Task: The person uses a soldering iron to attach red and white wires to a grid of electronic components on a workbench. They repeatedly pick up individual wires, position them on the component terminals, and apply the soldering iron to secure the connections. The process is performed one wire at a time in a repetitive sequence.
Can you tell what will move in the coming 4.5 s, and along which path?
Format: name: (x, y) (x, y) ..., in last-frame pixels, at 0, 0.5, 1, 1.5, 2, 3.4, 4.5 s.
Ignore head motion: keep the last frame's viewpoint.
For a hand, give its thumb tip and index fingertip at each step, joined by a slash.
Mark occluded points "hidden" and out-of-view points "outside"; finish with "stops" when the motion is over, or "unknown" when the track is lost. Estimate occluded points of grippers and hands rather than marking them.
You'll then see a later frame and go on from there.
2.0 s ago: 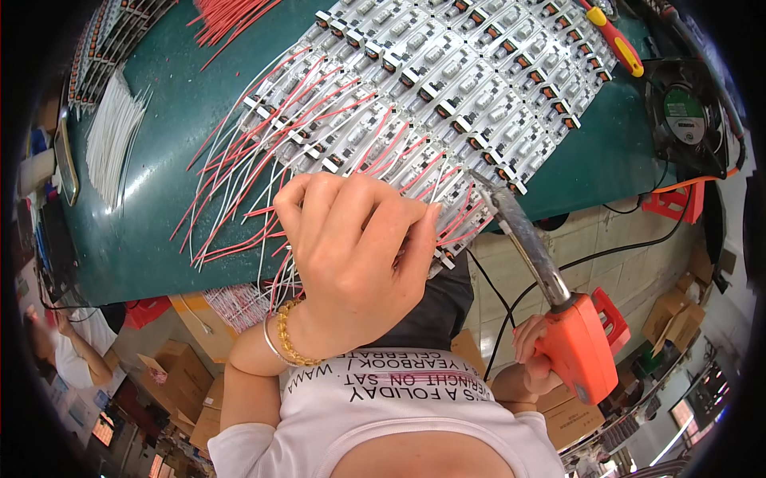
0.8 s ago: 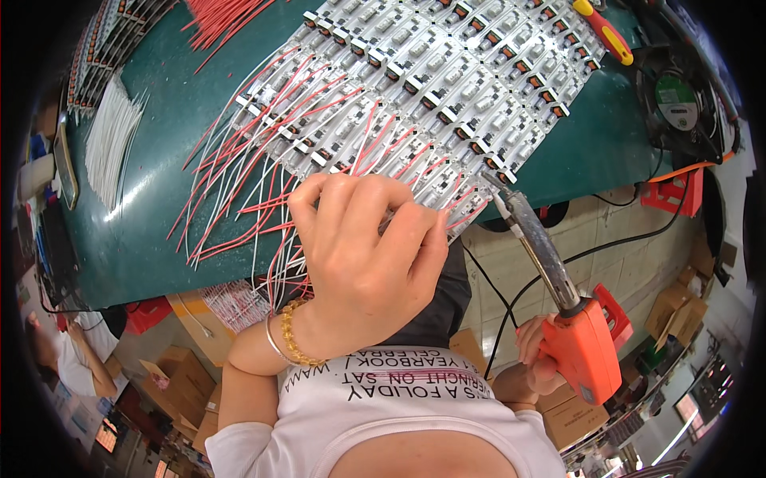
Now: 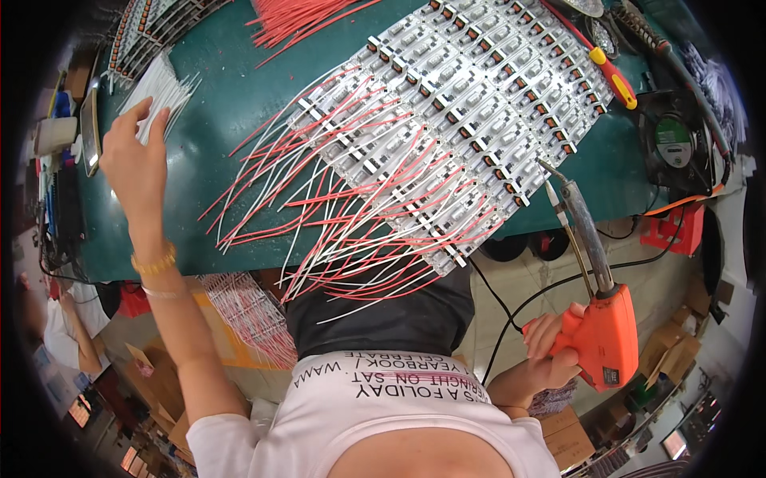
orange soldering gun: (604, 325) (604, 323) (582, 362) (563, 355) (618, 332) (602, 130) (614, 156)
left hand: (159, 108)/(149, 105) (155, 108)/(154, 109) (461, 229)/(459, 237) (461, 227)/(459, 232) (446, 222)/(439, 222) (395, 45)/(378, 51) (405, 55)/(392, 53)
right hand: (570, 367)/(574, 292) (569, 364)/(573, 293) (543, 403)/(556, 330) (522, 383)/(514, 368) (578, 367)/(592, 291) (595, 179)/(577, 146) (599, 208)/(587, 168)

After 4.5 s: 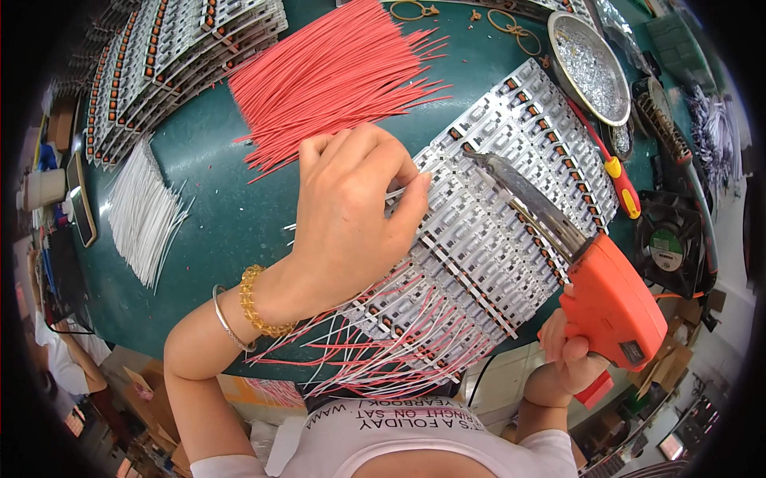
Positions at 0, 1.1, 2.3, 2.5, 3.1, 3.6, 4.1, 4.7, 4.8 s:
orange soldering gun: (604, 284) (602, 298) (595, 314) (602, 309) (612, 319) (607, 330) (587, 321) (591, 329) (592, 326)
small bunch of white wires: (395, 194) (412, 199) (430, 212) hidden hidden hidden hidden hidden hidden
bunch of white wires: hidden hidden hidden hidden hidden (355, 245) (445, 218) (452, 213) (448, 211)
left hand: (416, 183)/(403, 186) (425, 191)/(419, 189) (447, 199)/(437, 209) (444, 204)/(432, 203) (158, 207)/(151, 213) (376, 235)/(366, 234) (450, 221)/(436, 224) (455, 216)/(438, 219) (452, 215)/(435, 218)
right hand: (576, 348)/(578, 281) (573, 356)/(571, 290) (563, 366)/(567, 299) (569, 364)/(571, 294) (584, 364)/(582, 304) (575, 377)/(575, 312) (547, 367)/(561, 314) (557, 376)/(567, 313) (562, 376)/(565, 310)

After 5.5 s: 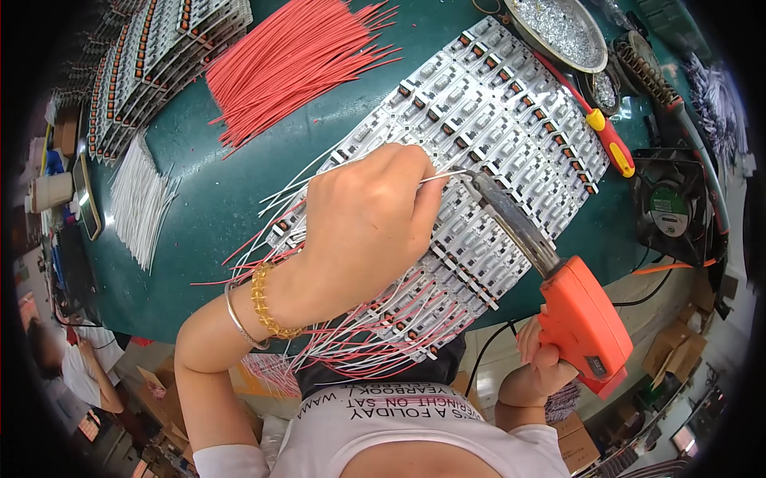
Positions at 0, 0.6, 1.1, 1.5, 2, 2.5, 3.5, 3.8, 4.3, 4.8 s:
orange soldering gun: (579, 304) (576, 302) (582, 300) (590, 312) (577, 316) (594, 324) (587, 334) (599, 337) (594, 344) (581, 342)
bunch of white wires: (429, 179) (429, 178) (424, 176) (412, 206) (413, 208) (409, 186) (458, 216) (458, 210) (469, 213) (479, 220)
left hand: (431, 181)/(415, 182) (431, 179)/(415, 183) (427, 177)/(412, 181) (425, 206)/(402, 215) (425, 209)/(406, 215) (424, 186)/(404, 197) (460, 213)/(437, 226) (460, 206)/(438, 216) (475, 213)/(458, 220) (477, 219)/(463, 230)
right hand: (530, 360)/(552, 299) (533, 353)/(552, 292) (533, 356)/(547, 293) (556, 367)/(557, 294) (527, 364)/(551, 305) (553, 370)/(561, 301) (544, 378)/(560, 312) (561, 380)/(567, 311) (560, 388)/(567, 321) (538, 386)/(531, 343)

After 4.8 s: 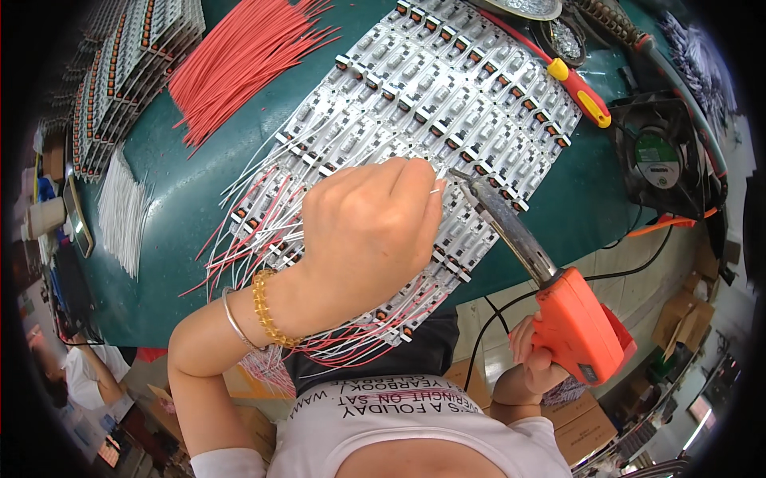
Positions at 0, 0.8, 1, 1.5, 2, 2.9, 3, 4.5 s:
orange soldering gun: (574, 314) (574, 309) (585, 314) (573, 320) (589, 322) (583, 329) stops
bunch of white wires: (436, 188) (427, 181) (426, 198) (438, 199) (441, 202) (453, 212) (453, 213) (456, 230)
left hand: (435, 187)/(419, 199) (426, 180)/(412, 192) (429, 195)/(420, 195) (432, 198)/(425, 201) (436, 200)/(434, 200) (448, 210)/(439, 213) (451, 210)/(439, 214) (442, 222)/(445, 215)
right hand: (530, 366)/(521, 320) (528, 358)/(548, 295) (547, 352)/(553, 296) (526, 370)/(546, 306) (554, 365)/(557, 299) (546, 371)/(554, 307) (547, 372)/(554, 307) (553, 375)/(557, 306)

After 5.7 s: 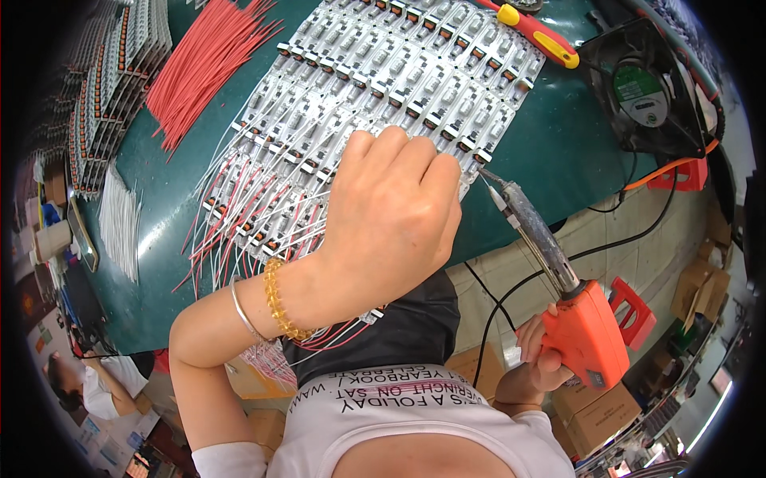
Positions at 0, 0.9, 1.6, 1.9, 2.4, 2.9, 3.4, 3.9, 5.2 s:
orange soldering gun: (586, 323) (648, 230) (677, 219) (666, 206) (586, 161) (567, 141) (566, 143) (585, 154) (581, 138)
white circuit board panel: (373, 129) (353, 132) (360, 135) stops
small bunch of red wires: hidden hidden hidden outside (266, 131) (279, 127) (280, 127) (292, 132) (274, 112)
left hand: (442, 187)/(435, 199) (412, 245)/(399, 245) outside outside (280, 110)/(273, 125) (291, 110)/(281, 127) (291, 109)/(283, 124) (305, 120)/(291, 122) (289, 106)/(279, 114)
right hand: (552, 367)/(548, 305) (609, 257)/(621, 231) (626, 246)/(649, 219) (620, 240)/(631, 170) (536, 266)/(543, 156) (508, 237)/(535, 165) (515, 247)/(529, 150) (544, 252)/(546, 157) (533, 238)/(533, 144)

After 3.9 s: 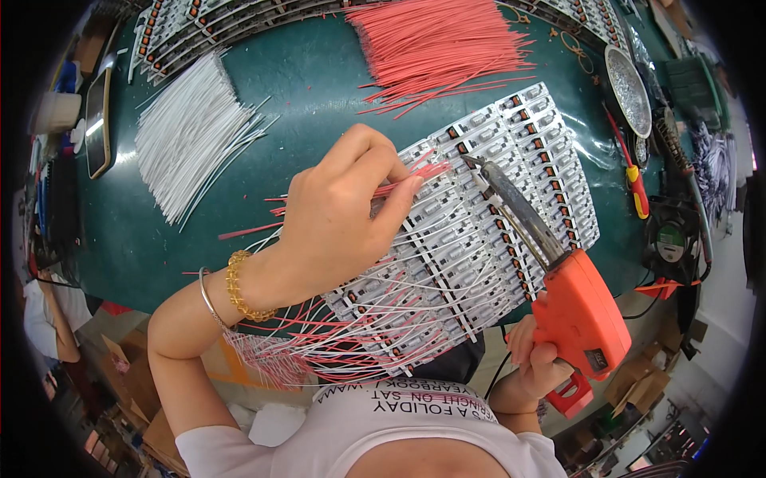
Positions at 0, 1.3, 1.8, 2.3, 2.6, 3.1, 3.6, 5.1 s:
orange soldering gun: (580, 299) (585, 292) (575, 301) (576, 297) (577, 299) (583, 310) (567, 310) (573, 325)
small bunch of red wires: (390, 188) (382, 156) (391, 191) (395, 189) (393, 187) (395, 196) (398, 200) (410, 210)
left hand: (407, 184)/(396, 178) (399, 162)/(384, 161) (405, 185)/(391, 188) (405, 182)/(393, 184) (408, 182)/(393, 182) (416, 194)/(409, 187) (415, 199)/(409, 189) (419, 208)/(415, 203)
right hand: (546, 351)/(547, 287) (548, 344)/(546, 278) (545, 350)/(542, 291) (538, 345)/(541, 289) (543, 349)/(543, 286) (549, 361)/(546, 296) (529, 355)/(534, 306) (542, 373)/(546, 311)

